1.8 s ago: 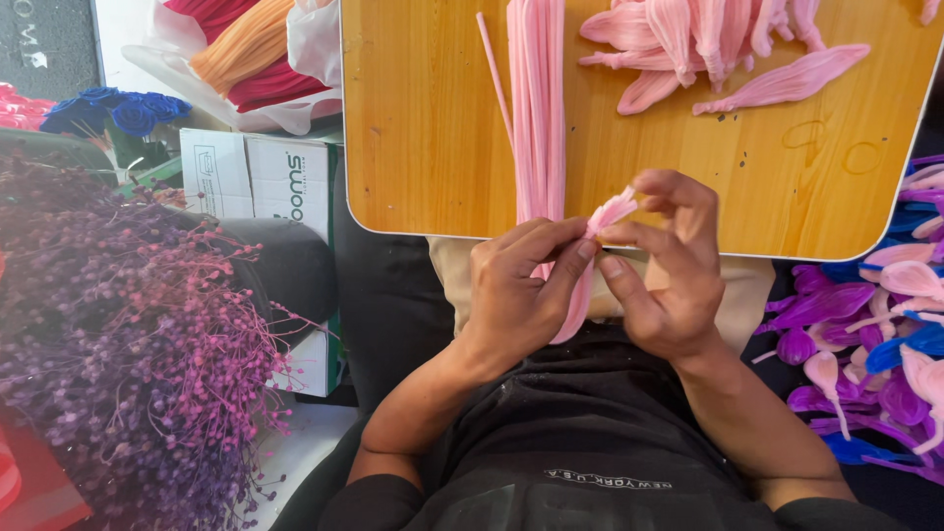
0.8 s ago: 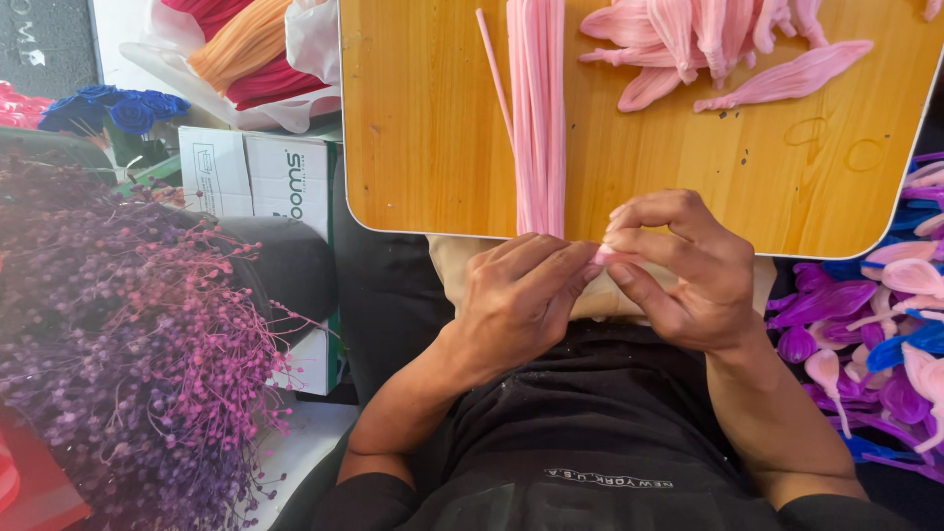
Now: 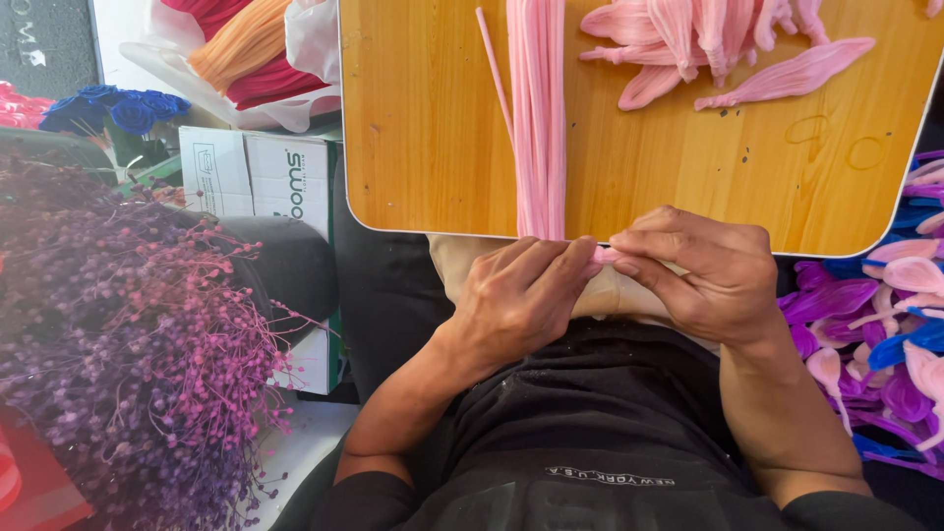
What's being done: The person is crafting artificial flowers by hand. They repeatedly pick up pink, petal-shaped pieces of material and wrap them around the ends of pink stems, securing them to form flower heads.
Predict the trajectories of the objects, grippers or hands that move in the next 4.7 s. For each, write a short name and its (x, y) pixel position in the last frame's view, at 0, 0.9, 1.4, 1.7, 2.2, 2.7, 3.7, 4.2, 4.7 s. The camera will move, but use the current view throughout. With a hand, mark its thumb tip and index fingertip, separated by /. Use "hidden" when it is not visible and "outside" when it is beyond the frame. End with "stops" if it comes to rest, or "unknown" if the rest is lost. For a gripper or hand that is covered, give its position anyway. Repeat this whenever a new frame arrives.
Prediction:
pink pipe-cleaner petal: (590, 261) (604, 276) (574, 215) (602, 257) (596, 218) (603, 247) (574, 161) (639, 189) (645, 181)
left hand: (593, 255)/(586, 246) (599, 268)/(603, 261) (559, 218)/(565, 217) (584, 248)/(593, 249) (587, 220)/(589, 214) (593, 244)/(597, 245) (594, 228)/(585, 236) (605, 244)/(596, 245) (599, 255)/(598, 239)
right hand: (609, 260)/(613, 245) (623, 226)/(630, 226) (587, 229)/(594, 234) (605, 224)/(621, 238) (601, 235)/(614, 223) (610, 232)/(617, 253) (619, 227)/(605, 214) (620, 216)/(629, 220) (618, 200)/(630, 214)

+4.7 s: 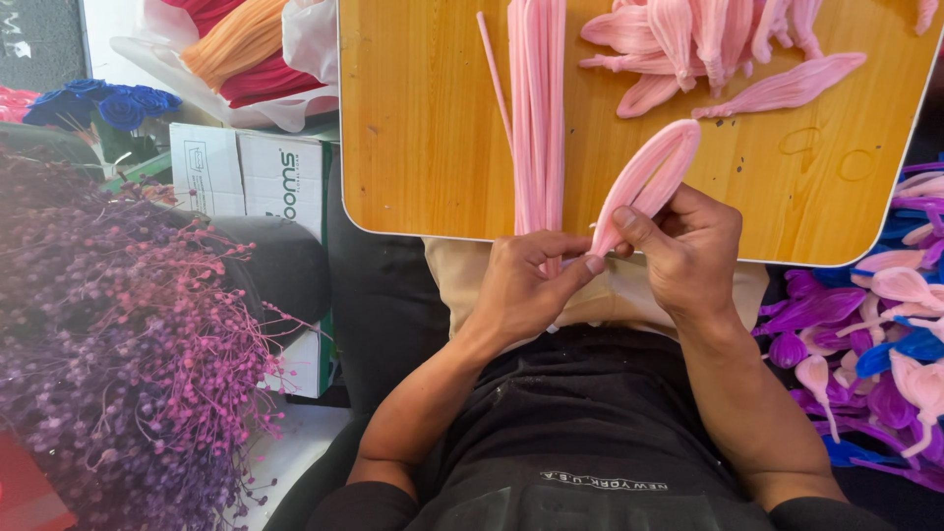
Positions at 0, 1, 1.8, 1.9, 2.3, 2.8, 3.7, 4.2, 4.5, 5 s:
pink pipe-cleaner petal: (643, 189) (653, 212) (634, 241) (616, 247) (624, 249) (598, 259) (607, 268) (611, 244) stops
left hand: (597, 261)/(596, 246) (603, 270)/(611, 295) (603, 281)/(603, 298) (612, 279)/(606, 297) (611, 250)/(619, 287) (605, 224)/(632, 243) (623, 249)/(628, 285) (613, 236)/(625, 276) (626, 253)/(627, 281) (611, 249)/(619, 282)
right hand: (616, 208)/(628, 221) (604, 220)/(561, 234) (663, 155)/(636, 206) (593, 195)/(597, 235) (616, 199)/(584, 255) (609, 214)/(581, 211) (631, 212)/(607, 234) (664, 197)/(592, 192) (627, 213)/(586, 221) (630, 169)/(583, 178)

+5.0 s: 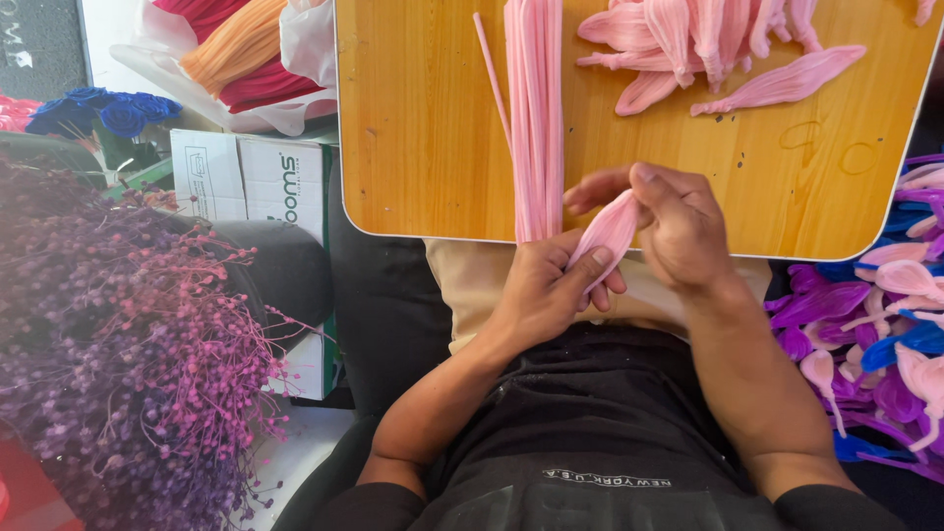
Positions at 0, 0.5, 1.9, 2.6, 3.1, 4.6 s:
pink pipe-cleaner petal: (605, 240) (594, 279) (621, 241) (598, 217) (588, 256) (588, 271)
left hand: (611, 247)/(620, 281) (621, 266)/(621, 290) (590, 273)/(599, 300) (585, 260)/(585, 251) (568, 213)/(564, 201) (574, 209)/(572, 222)
right hand: (629, 167)/(582, 177) (627, 273)/(605, 243) (630, 180)/(579, 217) (602, 209)/(620, 181) (576, 243)/(583, 206) (575, 238)/(580, 234)

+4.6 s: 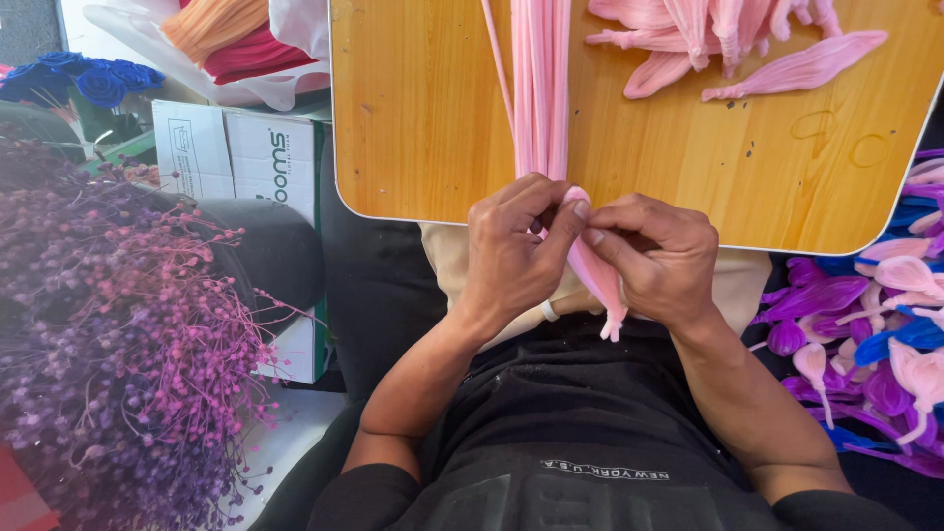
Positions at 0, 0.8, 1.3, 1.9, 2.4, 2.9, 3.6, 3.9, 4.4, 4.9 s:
pink pipe-cleaner petal: (593, 261) (573, 232) (568, 236) (566, 214) (579, 237) (585, 255) (577, 243) (567, 218) (567, 224) (546, 198)
left hand: (581, 196)/(579, 209) (570, 209)/(566, 231) (585, 201)/(579, 231) (526, 197)/(541, 147) (567, 204)/(561, 198) (568, 205)/(569, 215) (560, 186)/(566, 204) (578, 209)/(567, 208) (575, 209)/(565, 218) (554, 183)/(543, 197)
right hand: (580, 226)/(586, 222) (591, 229)/(597, 221) (577, 235)/(583, 234) (601, 233)/(600, 216) (588, 229)/(591, 204) (586, 237)/(592, 217) (579, 241)/(576, 213) (591, 237)/(599, 216) (579, 241)/(583, 230) (583, 241)/(590, 210)

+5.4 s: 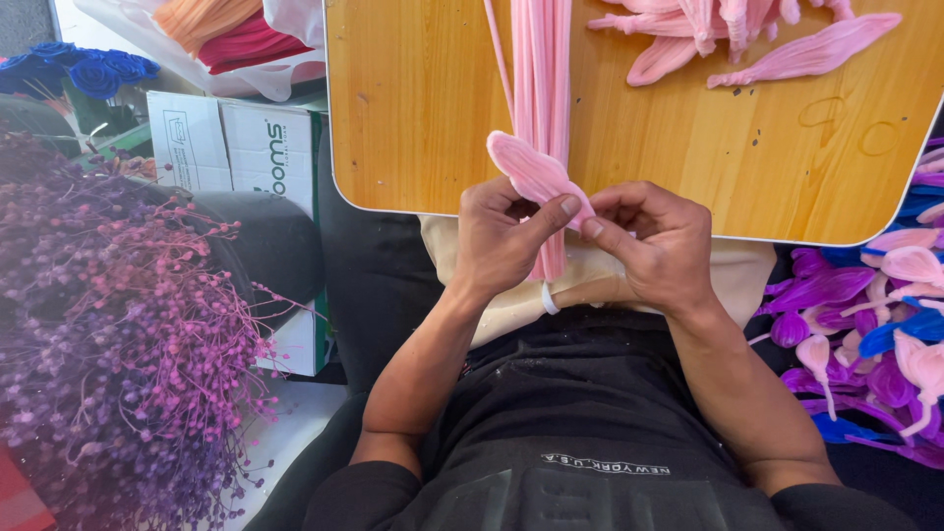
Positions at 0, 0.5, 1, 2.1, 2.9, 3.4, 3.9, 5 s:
pink pipe-cleaner petal: (544, 181) (576, 154) (617, 165) (619, 206) (586, 252) (595, 255) (598, 233) (559, 248)
left hand: (575, 201)/(563, 204) (580, 206)/(572, 214) (586, 229)/(580, 237) (585, 259)/(583, 267) (604, 266)/(589, 279) (609, 291)/(561, 302) (604, 269)/(601, 280) (567, 297)/(569, 307)
right hand: (580, 224)/(591, 203) (598, 200)/(593, 192) (594, 195)/(614, 211) (613, 166)/(583, 171) (576, 202)/(582, 215) (578, 200)/(614, 226) (676, 207)/(580, 179) (631, 136)/(587, 195)

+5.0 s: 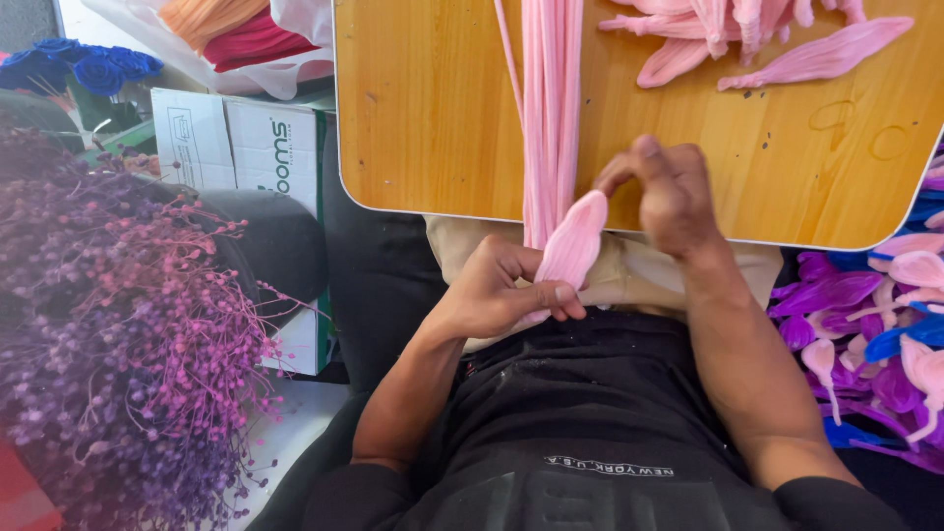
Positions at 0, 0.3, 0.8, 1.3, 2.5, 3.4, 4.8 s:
pink pipe-cleaner petal: (571, 251) (566, 243) (581, 262) (577, 250) (575, 246) (580, 270) (582, 246)
left hand: (579, 299)/(580, 310) (561, 254)/(579, 276) (604, 284)/(592, 316) (599, 275)/(594, 302) (582, 223)/(582, 210) (609, 255)/(563, 210) (585, 228)/(587, 231)
right hand: (644, 139)/(598, 197) (659, 166)/(592, 195) (563, 249)/(575, 269) (659, 169)/(598, 182) (588, 234)/(592, 218) (597, 251)/(575, 234) (667, 157)/(591, 186)

